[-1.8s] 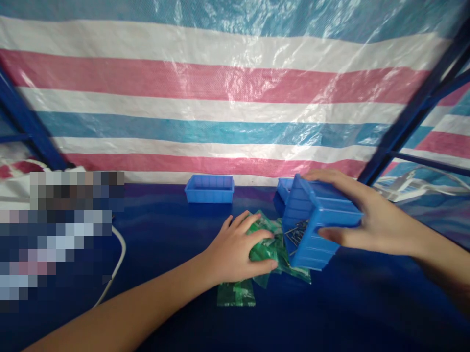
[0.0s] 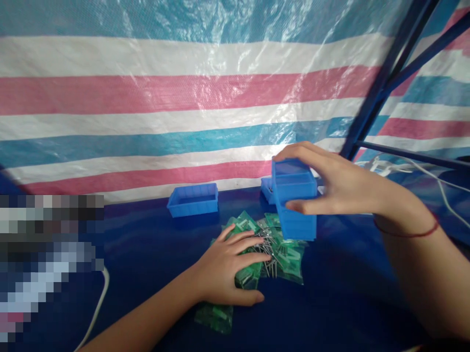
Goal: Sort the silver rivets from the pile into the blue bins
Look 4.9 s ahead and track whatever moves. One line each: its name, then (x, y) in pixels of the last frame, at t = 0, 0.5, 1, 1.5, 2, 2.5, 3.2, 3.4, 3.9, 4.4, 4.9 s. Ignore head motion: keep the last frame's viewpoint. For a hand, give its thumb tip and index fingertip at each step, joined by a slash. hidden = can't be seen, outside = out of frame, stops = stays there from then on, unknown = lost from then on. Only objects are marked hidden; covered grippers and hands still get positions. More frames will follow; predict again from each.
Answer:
blue plastic bin: (295, 198) (258, 176) (240, 193) stops
blue plastic bin: (267, 190) (267, 190) (267, 190) (267, 190) (267, 190) (267, 190) (267, 190) (267, 190) (295, 192) (286, 208) hidden
large batch of silver rivets: (283, 189) (283, 189) (283, 189) (283, 189) (283, 189) (283, 189) (283, 189) (283, 189) (282, 188) (285, 201) (291, 226)
left hand: (265, 305)/(272, 259) (263, 303)/(270, 260) (262, 301)/(268, 260) (263, 299)/(267, 258) (241, 264)/(232, 253) (205, 223)/(196, 242) (197, 229)/(188, 242) (197, 225)/(185, 241) (232, 278)/(239, 240) (252, 286)/(250, 233) (266, 277)/(260, 234)
right hand: (290, 205)/(275, 164) (262, 183)/(269, 162) (260, 191)/(260, 187) (259, 199)/(260, 195) (268, 196)/(269, 193) (312, 179)/(318, 190) (318, 182)/(317, 191) (313, 182)/(312, 189) (301, 186)/(305, 185) unknown

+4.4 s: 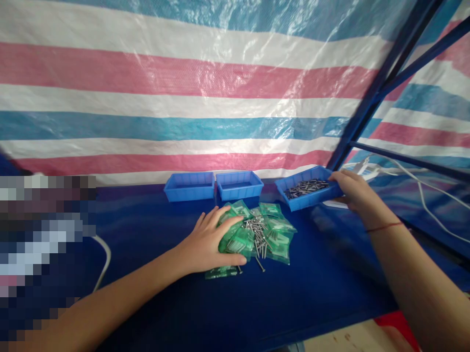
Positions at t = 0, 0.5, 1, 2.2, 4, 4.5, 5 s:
blue plastic bin: (282, 188) (284, 203) (278, 204) (231, 214) (291, 178) (282, 182) (280, 182)
large batch of silver rivets: (278, 192) (281, 213) (275, 217) (261, 228) stops
left hand: (242, 262)/(243, 217) (255, 255)/(252, 219) (248, 256)/(256, 226) (254, 259)/(254, 229) (224, 192)/(223, 179) (220, 190)/(221, 186) (220, 191)/(221, 186)

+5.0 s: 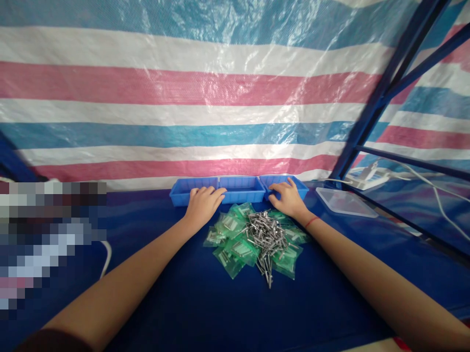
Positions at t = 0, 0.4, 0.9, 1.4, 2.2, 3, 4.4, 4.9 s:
large batch of silver rivets: (266, 235) (266, 235) (264, 232) (262, 232) (262, 247) stops
single silver rivet: hidden hidden (318, 275) (318, 275) (318, 275) (315, 253) hidden hidden
small green plastic packet: hidden hidden hidden hidden hidden hidden (228, 223) (223, 212)
left hand: (223, 197)/(225, 192) (223, 200)/(213, 183) (251, 230)/(248, 208) (257, 252)/(250, 213) (248, 234)/(247, 211) (256, 264)/(261, 231) (232, 222)/(233, 208) (230, 208)/(232, 204)
right hand: (271, 195)/(267, 192) (265, 218)/(255, 199) (269, 238)/(256, 224) (264, 218)/(255, 214) (262, 211)/(255, 208) (317, 251)/(319, 260) (252, 208)/(247, 206) (242, 225)/(242, 215)

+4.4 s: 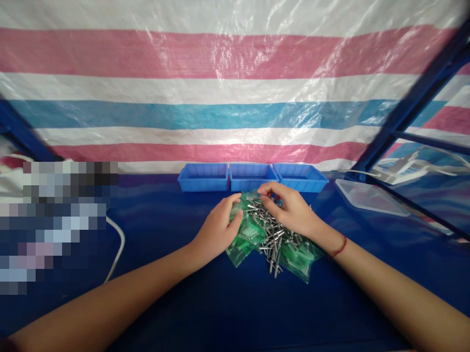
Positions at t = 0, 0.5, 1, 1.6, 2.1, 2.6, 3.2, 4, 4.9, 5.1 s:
small green plastic packet: (236, 211) (232, 200) (250, 210) (249, 220) (246, 205) (248, 204) (201, 166) hidden hidden hidden
small green plastic packet: hidden hidden hidden hidden hidden hidden (234, 213) (237, 209) (248, 199) (253, 201)
left hand: (241, 210)/(243, 196) (240, 197)/(242, 192) (255, 224)/(249, 194) (255, 234)/(251, 210) (244, 208)/(239, 205) (240, 190)/(251, 199) (202, 168)/(200, 172) (245, 204)/(237, 208) (252, 204)/(253, 205) (257, 199)/(255, 196)
right hand: (264, 197)/(259, 195) (253, 215)/(252, 205) (264, 208)/(269, 215) (263, 220)/(263, 213) (257, 212)/(257, 208) (267, 212)/(259, 210) (266, 209)/(261, 195) (268, 208)/(263, 211) (257, 210)/(264, 205) (260, 207)/(265, 210)

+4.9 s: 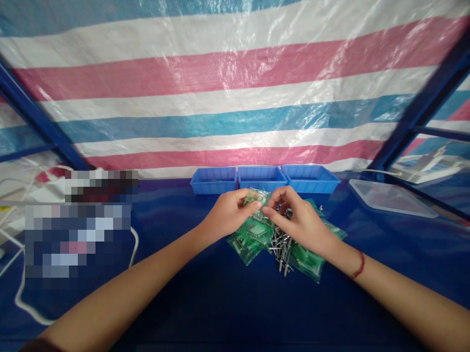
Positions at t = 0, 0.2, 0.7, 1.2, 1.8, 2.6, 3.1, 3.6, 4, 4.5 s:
small green plastic packet: (255, 198) (259, 200) (257, 196) (217, 167) hidden hidden hidden hidden hidden hidden
small green plastic packet: (232, 224) (232, 224) (232, 224) (232, 224) (232, 224) (234, 213) (237, 200) (257, 201) (259, 206) (260, 202)
left hand: (261, 204)/(261, 206) (265, 199)/(263, 196) (262, 197)/(260, 201) (217, 171)/(217, 168) (233, 178)/(229, 178) (236, 225)/(232, 216) (237, 204)/(238, 197) (255, 204)/(255, 196) (247, 188)/(260, 211) (259, 205)/(259, 207)
right hand: (265, 209)/(271, 205) (268, 207)/(273, 209) (280, 205)/(272, 203) (273, 207)/(268, 197) (272, 207)/(269, 202) (268, 214)/(262, 217) (269, 213)/(263, 217) (264, 211)/(261, 210) (276, 209)/(264, 207) (264, 212)/(270, 220)

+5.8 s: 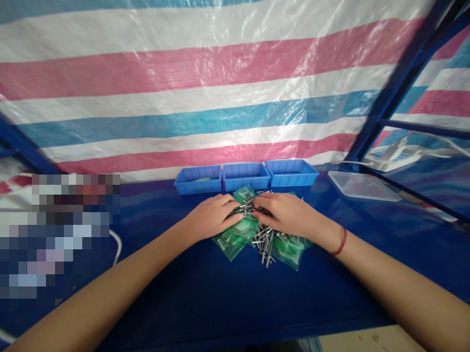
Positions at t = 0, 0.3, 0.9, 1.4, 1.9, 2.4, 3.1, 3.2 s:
small green plastic packet: (245, 226) (242, 224) (235, 221) (238, 198) (241, 197) (240, 199) (210, 173) hidden
left hand: (243, 217)/(242, 210) (244, 227)/(240, 212) (234, 227)/(237, 215) (236, 208)/(238, 192) (239, 205)/(242, 199) (241, 199)/(244, 201) (213, 177)/(211, 175) (214, 177)/(210, 178)
right hand: (256, 213)/(262, 215) (256, 215)/(261, 216) (256, 213)/(259, 215) (243, 211)/(243, 196) (248, 204)/(251, 204) (257, 197)/(248, 192) (256, 194)/(255, 183) (256, 195)/(255, 183)

